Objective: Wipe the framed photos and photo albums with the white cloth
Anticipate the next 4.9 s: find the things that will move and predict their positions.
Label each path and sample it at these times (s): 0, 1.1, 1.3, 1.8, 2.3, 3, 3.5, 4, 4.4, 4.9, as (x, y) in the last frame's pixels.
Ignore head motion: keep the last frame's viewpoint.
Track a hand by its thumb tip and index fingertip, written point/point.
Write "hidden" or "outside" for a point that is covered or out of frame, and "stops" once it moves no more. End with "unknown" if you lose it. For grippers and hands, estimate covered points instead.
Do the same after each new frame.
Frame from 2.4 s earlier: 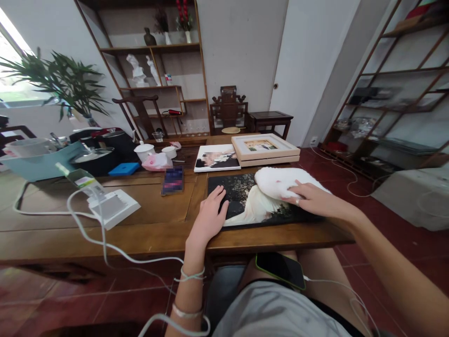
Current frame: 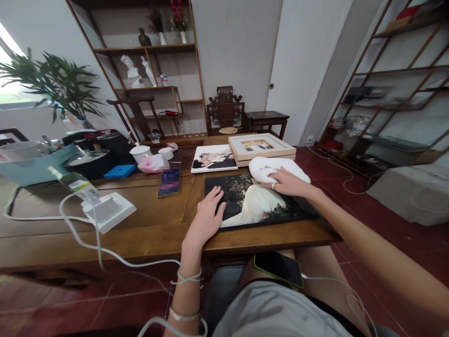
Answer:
white fluffy cloth: (278, 171) (273, 170) (272, 170) (289, 205) (261, 172) (265, 199) (256, 173) (258, 201) (249, 176) (250, 179)
right hand: (263, 185)/(266, 189) (259, 178)/(262, 185) (257, 181)/(260, 186) (287, 232)/(287, 237) (249, 181)/(253, 187) (265, 224)/(256, 228) (244, 185)/(244, 190) (255, 226)/(245, 229) (236, 189)/(238, 194) (239, 192)/(236, 195)

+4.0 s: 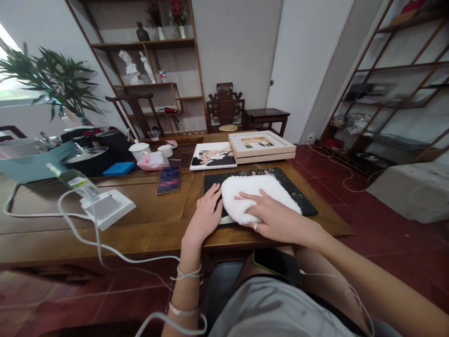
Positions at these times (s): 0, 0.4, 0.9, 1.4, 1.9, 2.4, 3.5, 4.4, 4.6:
white fluffy cloth: (257, 198) (248, 173) (249, 176) (257, 202) (265, 183) (249, 197) (238, 173) (277, 168) (279, 170)
left hand: (223, 200)/(228, 188) (223, 200)/(226, 189) (223, 200)/(225, 189) (222, 200)/(226, 188) (223, 199)/(225, 189) (220, 191)/(218, 179) (234, 207)/(226, 191) (231, 205)/(226, 190) unknown
right hand: (254, 223)/(243, 226) (235, 186)/(237, 191) (238, 189)/(235, 192) (252, 226)/(241, 227) (248, 196)/(242, 192) (253, 228)/(243, 233) (224, 182)/(228, 189) (267, 173)/(268, 178) (268, 179)/(270, 185)

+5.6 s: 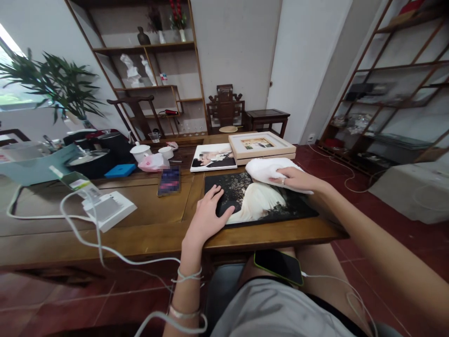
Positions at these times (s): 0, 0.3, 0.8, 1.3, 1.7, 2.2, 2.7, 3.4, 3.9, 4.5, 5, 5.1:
white fluffy cloth: (276, 173) (273, 168) (274, 167) (292, 198) (282, 182) (274, 167) (297, 197) (279, 177) (272, 168) (279, 200) (276, 205) (277, 206)
right hand: (269, 180)/(276, 185) (266, 173)/(264, 173) (265, 170)/(264, 170) (293, 217)/(307, 224) (278, 192)/(283, 199) (262, 177)/(262, 181) (290, 223)/(292, 230) (271, 192)/(269, 195) (261, 179)/(262, 184) (287, 230)/(284, 236) (292, 237)/(287, 244) (291, 237)/(288, 244)

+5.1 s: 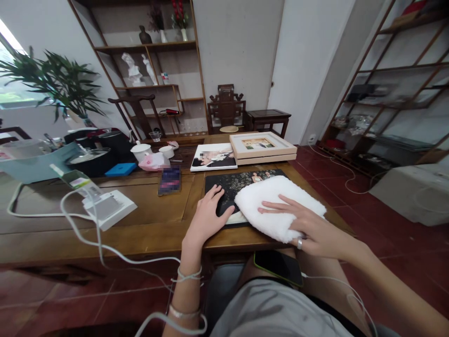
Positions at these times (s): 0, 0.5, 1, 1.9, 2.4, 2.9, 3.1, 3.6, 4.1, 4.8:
white fluffy cloth: (278, 206) (264, 176) (261, 172) (269, 196) (251, 170) (257, 179) (265, 194) (263, 194) (247, 172) (265, 199)
right hand: (292, 238)/(288, 245) (257, 195)/(260, 199) (252, 187)/(258, 193) (268, 222)/(263, 225) (238, 181)/(241, 186) (249, 197)/(246, 198) (262, 216)/(255, 219) (257, 215)/(249, 215) (237, 184)/(238, 188) (264, 225)/(256, 227)

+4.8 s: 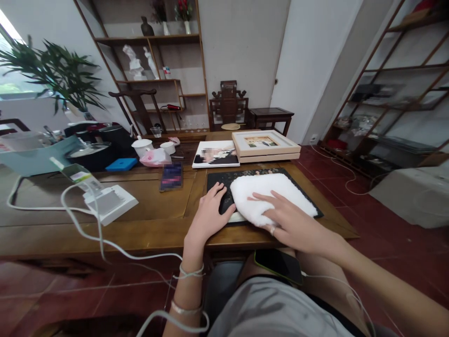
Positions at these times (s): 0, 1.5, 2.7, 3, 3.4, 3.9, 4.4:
white fluffy cloth: (269, 198) (261, 204) (235, 171) (266, 169) (285, 169) (246, 184) (256, 205)
left hand: (234, 205)/(229, 189) (227, 194)/(232, 187) (235, 205)/(232, 191) (235, 205)/(232, 191) (235, 205)/(232, 191) (233, 197)/(227, 176) (230, 196)/(227, 178)
right hand: (268, 223)/(259, 226) (270, 235)/(261, 241) (225, 180)/(228, 186) (255, 176)/(257, 183) (270, 175)/(272, 181) (238, 201)/(230, 201) (258, 237)/(251, 242)

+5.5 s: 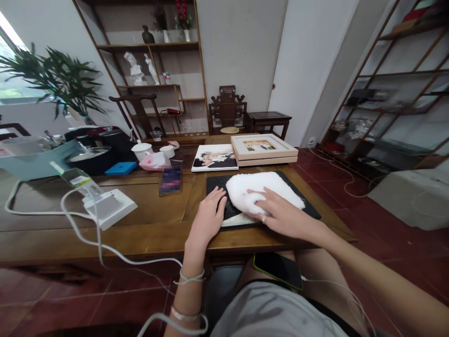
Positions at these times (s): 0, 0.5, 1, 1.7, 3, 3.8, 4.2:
white fluffy cloth: (262, 193) (266, 193) (264, 173) (275, 212) (287, 210) (277, 174) (284, 201)
right hand: (254, 214)/(248, 214) (259, 213)/(254, 214) (250, 182)/(253, 188) (277, 243)/(269, 247) (293, 240)/(284, 244) (261, 187)/(261, 187) (278, 230)/(275, 234)

